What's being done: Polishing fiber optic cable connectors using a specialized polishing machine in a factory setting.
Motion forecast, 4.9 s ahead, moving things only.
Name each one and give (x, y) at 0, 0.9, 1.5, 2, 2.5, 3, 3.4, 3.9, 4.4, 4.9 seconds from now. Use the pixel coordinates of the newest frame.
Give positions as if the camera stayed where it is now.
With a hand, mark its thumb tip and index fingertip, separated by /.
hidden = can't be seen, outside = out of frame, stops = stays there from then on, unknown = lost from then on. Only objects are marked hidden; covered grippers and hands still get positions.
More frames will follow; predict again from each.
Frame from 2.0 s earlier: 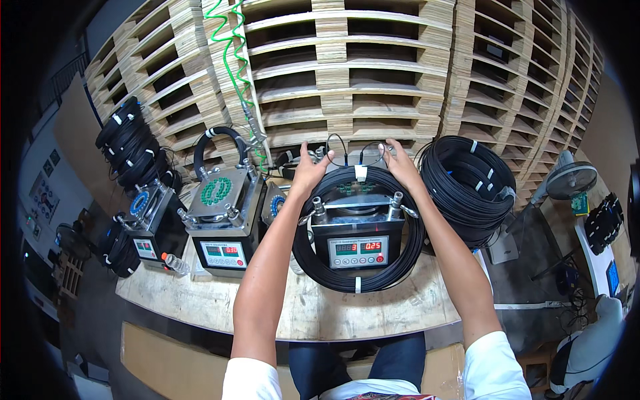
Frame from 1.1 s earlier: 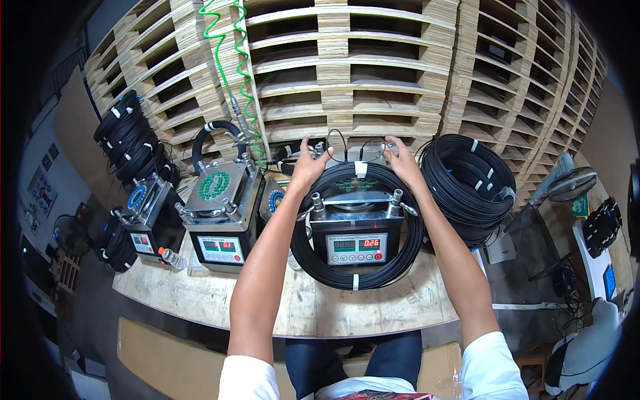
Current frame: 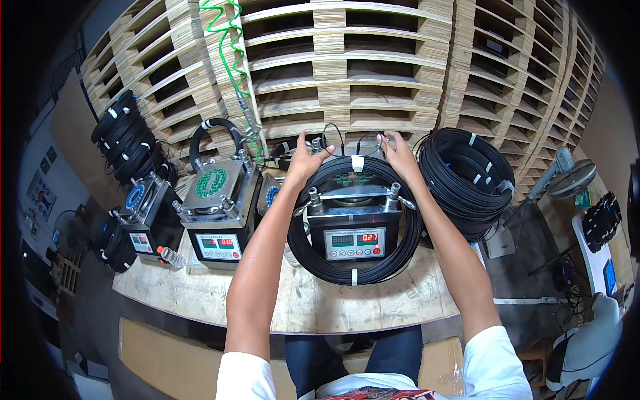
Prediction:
right hand: (380, 139)/(384, 137) (379, 139)/(383, 135) (378, 138)/(387, 130) (380, 140)/(385, 134) (379, 140)/(383, 132) (378, 138)/(386, 127) (378, 144)/(384, 131) (377, 140)/(385, 130) (384, 142)/(385, 131) (380, 132)/(385, 150)

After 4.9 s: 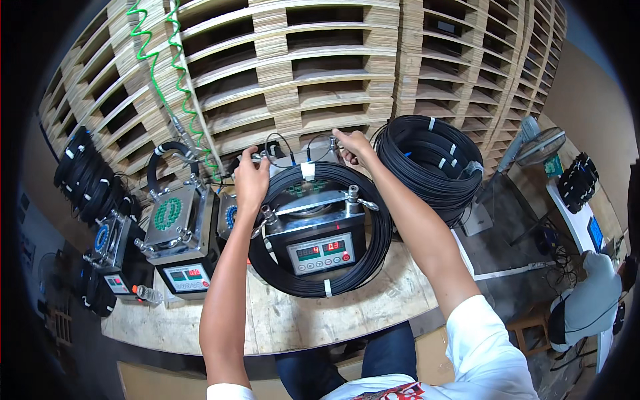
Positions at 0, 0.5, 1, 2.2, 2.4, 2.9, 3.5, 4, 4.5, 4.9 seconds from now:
left hand: (268, 157)/(258, 149) (272, 157)/(261, 149) (269, 160)/(260, 151) (261, 151)/(264, 155) (261, 145)/(268, 156) (252, 140)/(267, 147) (266, 232)/(259, 227) (275, 232)/(265, 238) (276, 229)/(268, 231) (284, 231)/(258, 198)
right hand: (336, 131)/(343, 148) (348, 132)/(343, 130) (327, 140)/(326, 132) (343, 172)/(341, 161) (346, 171)/(345, 161) (341, 172)/(339, 161) (343, 171)/(341, 160) (344, 173)/(342, 162) (372, 192)/(380, 187) (373, 210)/(378, 202)

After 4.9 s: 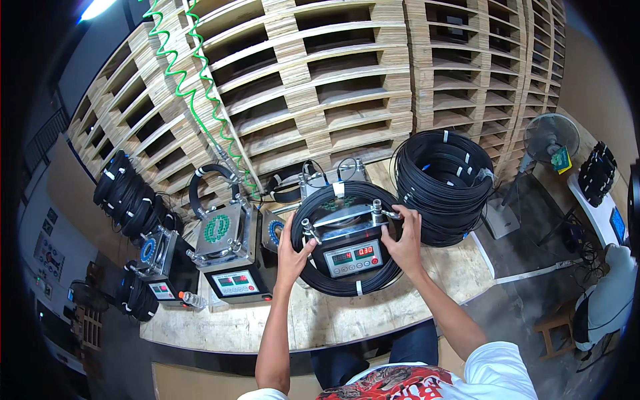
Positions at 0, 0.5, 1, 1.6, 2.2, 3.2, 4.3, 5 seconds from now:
black fiber cable coil with blue connectors: (349, 238) (349, 238) (349, 238) (351, 236) (345, 237) (348, 241) (348, 240) (344, 265)
left hand: (318, 240)/(295, 213) (318, 238)/(293, 216) (318, 239)/(294, 218) (315, 236)/(297, 217) (325, 178)/(323, 172) (261, 188)/(273, 193) (302, 251)/(289, 248) (288, 261)/(272, 252)
right hand: (391, 219)/(395, 212) (364, 216)/(368, 215) (347, 181)/(343, 176) (343, 175)/(341, 167) (365, 163)/(368, 161) (387, 163)/(376, 173) (393, 209)/(387, 195) (397, 224)/(394, 200)

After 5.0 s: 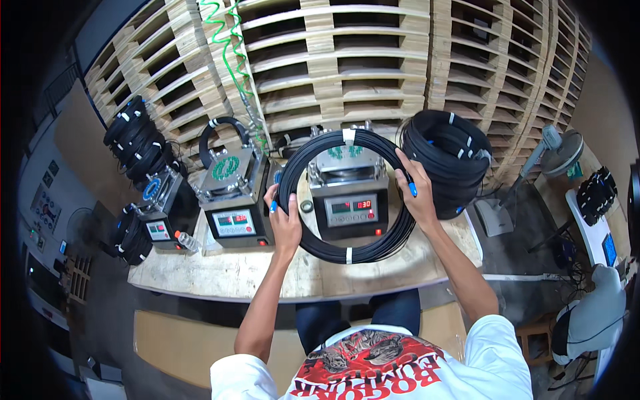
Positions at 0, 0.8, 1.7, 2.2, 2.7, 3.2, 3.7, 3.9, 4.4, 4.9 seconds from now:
black fiber cable coil with blue connectors: (348, 196) (355, 286) stops
square metal polishing fixture plate: (345, 151) (345, 151) (347, 145) (330, 126) (317, 117) (311, 117) stops
metal spray gun on green hose: (254, 120) (254, 120) (254, 120) (254, 120) (254, 120) (254, 120) (256, 119) (263, 117) (292, 121) (357, 128)
left hand: (293, 197)/(279, 188) (312, 275)/(303, 267) (315, 152)/(318, 155) (318, 144)/(315, 141) (311, 145)/(311, 148) (283, 141)/(285, 135) (263, 97)/(259, 94) (266, 94)/(262, 94) (289, 85)/(298, 88) (364, 110)/(369, 116)
right hand: (399, 175)/(399, 153) (390, 261)/(389, 245) (376, 142)/(375, 149) (345, 104)/(348, 110) (354, 122)/(354, 120) (375, 139)/(371, 135) (377, 141)/(371, 132) (378, 141)/(372, 130) (353, 130)/(354, 122) (352, 131)/(346, 129)

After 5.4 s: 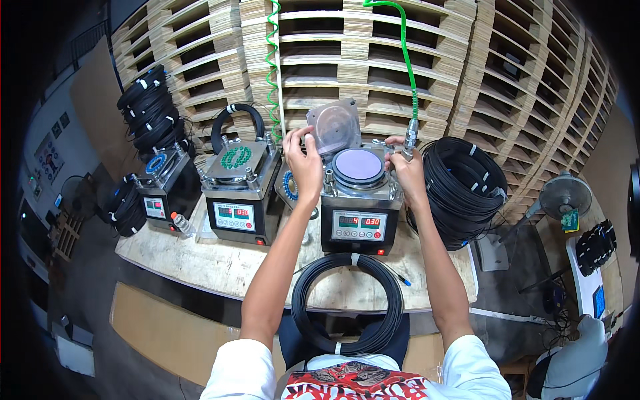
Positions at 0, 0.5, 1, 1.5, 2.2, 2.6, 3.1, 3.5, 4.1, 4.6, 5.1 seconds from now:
metal spray gun on green hose: (405, 152) (375, 159) (366, 160) (355, 146) (394, 136) (411, 150) (420, 154) (418, 156) (397, 143) (375, 158) (400, 151)
purple polishing disc: (358, 164) (358, 164) (358, 164) (358, 164) (358, 164) (358, 164) (358, 164) (367, 165) (328, 133) (322, 134) (355, 149)
left hand: (312, 136)/(315, 131) (330, 150)/(318, 141) (306, 151)/(297, 142) (319, 148)/(304, 138) (328, 150)/(318, 140) (327, 152)/(319, 142) (352, 160)/(352, 136) (350, 184)/(382, 169) (343, 157)/(354, 139) (336, 160)/(340, 141) (345, 166)/(363, 147)
right hand: (393, 156)/(385, 145) (362, 159)/(360, 148) (357, 151)/(357, 139) (349, 138)/(352, 126) (388, 129)/(387, 120) (401, 144)/(400, 136) (406, 151)/(405, 141) (406, 154)/(404, 143) (386, 142)/(385, 131) (364, 154)/(368, 145) (392, 137)/(399, 130)

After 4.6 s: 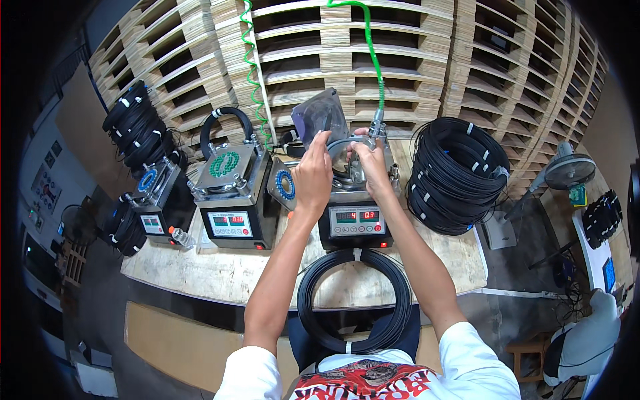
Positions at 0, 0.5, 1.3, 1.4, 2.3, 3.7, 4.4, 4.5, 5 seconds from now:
metal spray gun on green hose: (365, 148) (392, 138) (375, 134) (376, 130) (280, 103) (255, 120) stops
purple polishing disc: (306, 130) (342, 141) (346, 156) stops
clear bottle with orange cap: (292, 219) (292, 219) (292, 219) (292, 219) (292, 219) (288, 231) (336, 125) (349, 125) (367, 142)
left hand: (324, 155)/(325, 134) (334, 160)/(351, 138) (353, 169)/(354, 164) (353, 168)/(354, 165) (281, 84)/(281, 91) (304, 231)/(290, 205) (339, 138)/(328, 121) (349, 134)/(339, 120) (318, 142)/(313, 130)
right hand: (354, 145)/(356, 135) (381, 124)/(388, 116) (364, 124)/(367, 114) (365, 118)/(368, 108) (366, 141)/(364, 132) (391, 146)/(381, 131) (346, 149)/(345, 120) (353, 144)/(356, 114) (390, 143)/(371, 131)

